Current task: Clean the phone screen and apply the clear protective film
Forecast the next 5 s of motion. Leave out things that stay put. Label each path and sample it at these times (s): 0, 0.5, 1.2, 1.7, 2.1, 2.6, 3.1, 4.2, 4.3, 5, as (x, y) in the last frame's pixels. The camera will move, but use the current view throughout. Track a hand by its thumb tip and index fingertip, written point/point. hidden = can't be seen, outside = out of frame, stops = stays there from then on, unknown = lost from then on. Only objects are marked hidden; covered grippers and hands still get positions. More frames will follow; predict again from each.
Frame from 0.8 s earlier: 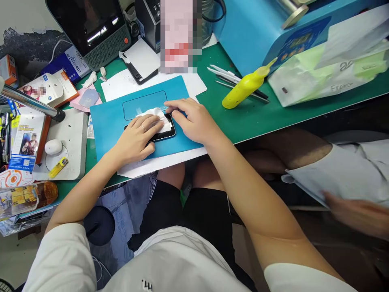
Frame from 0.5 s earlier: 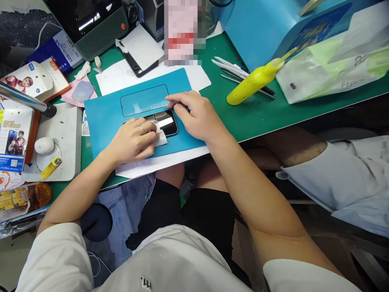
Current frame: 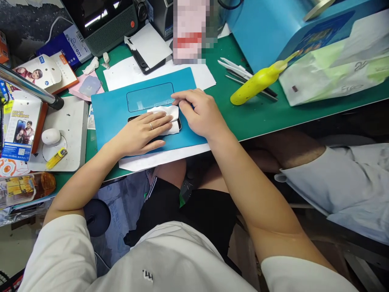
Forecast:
white cleaning wipe: (168, 119) (163, 129) (154, 138) (153, 132) (144, 131) (148, 129) (139, 126) (158, 133) (156, 132) (155, 139)
left hand: (164, 145)/(174, 128) (158, 136)/(165, 131) (148, 136)/(152, 138) (144, 123)/(154, 122) (139, 138)/(141, 133) (143, 140)/(149, 129) (141, 134)/(140, 126) (154, 144)/(161, 133) (151, 144)/(158, 133) (151, 149)/(158, 132)
right hand: (180, 102)/(167, 100) (180, 102)/(168, 100) (177, 106)/(163, 105) (177, 109)/(164, 104) (172, 110)/(163, 106) (168, 106)/(161, 106) (171, 138)/(161, 116) (159, 107)/(165, 116) stops

